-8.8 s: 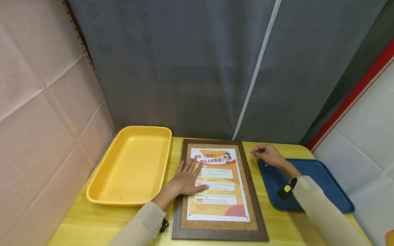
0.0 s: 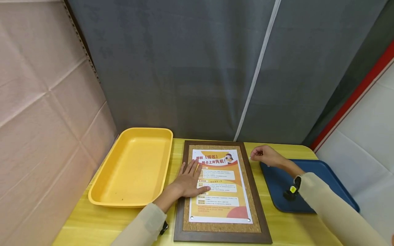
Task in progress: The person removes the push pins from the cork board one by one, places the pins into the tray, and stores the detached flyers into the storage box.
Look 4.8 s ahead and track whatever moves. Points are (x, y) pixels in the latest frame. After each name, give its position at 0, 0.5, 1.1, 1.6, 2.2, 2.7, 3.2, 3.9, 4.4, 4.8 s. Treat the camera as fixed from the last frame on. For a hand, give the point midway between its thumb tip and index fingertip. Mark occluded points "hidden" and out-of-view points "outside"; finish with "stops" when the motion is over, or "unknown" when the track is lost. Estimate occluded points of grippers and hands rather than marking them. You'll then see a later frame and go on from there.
right hand: (252, 159) (265, 160) (272, 164) (276, 168) (276, 169) (277, 167) (272, 167) (259, 173) (251, 185) (249, 201)

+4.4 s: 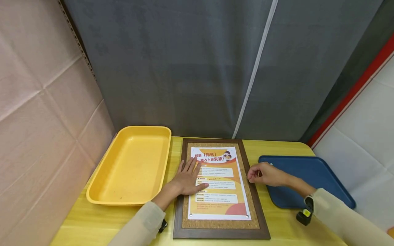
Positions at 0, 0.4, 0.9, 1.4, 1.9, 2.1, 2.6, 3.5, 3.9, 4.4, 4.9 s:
right hand: (250, 182) (247, 198) (247, 211) (248, 217) stops

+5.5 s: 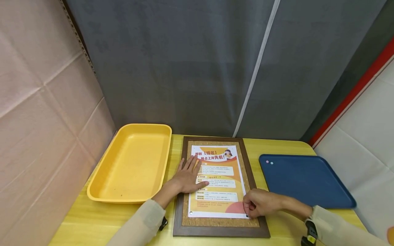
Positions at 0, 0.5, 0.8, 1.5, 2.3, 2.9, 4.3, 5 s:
black push pin: (247, 216) (248, 217) (247, 216) (248, 209) (254, 187) (264, 173) (280, 167) (279, 167)
right hand: (251, 218) (250, 220) (250, 220) (250, 211) (257, 190) (267, 175) (281, 169) (282, 169)

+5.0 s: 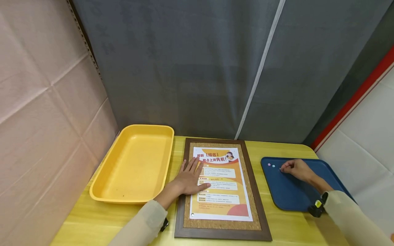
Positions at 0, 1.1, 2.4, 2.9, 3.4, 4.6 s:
right hand: (284, 172) (267, 168) (232, 187) (218, 200) (206, 210) (194, 216)

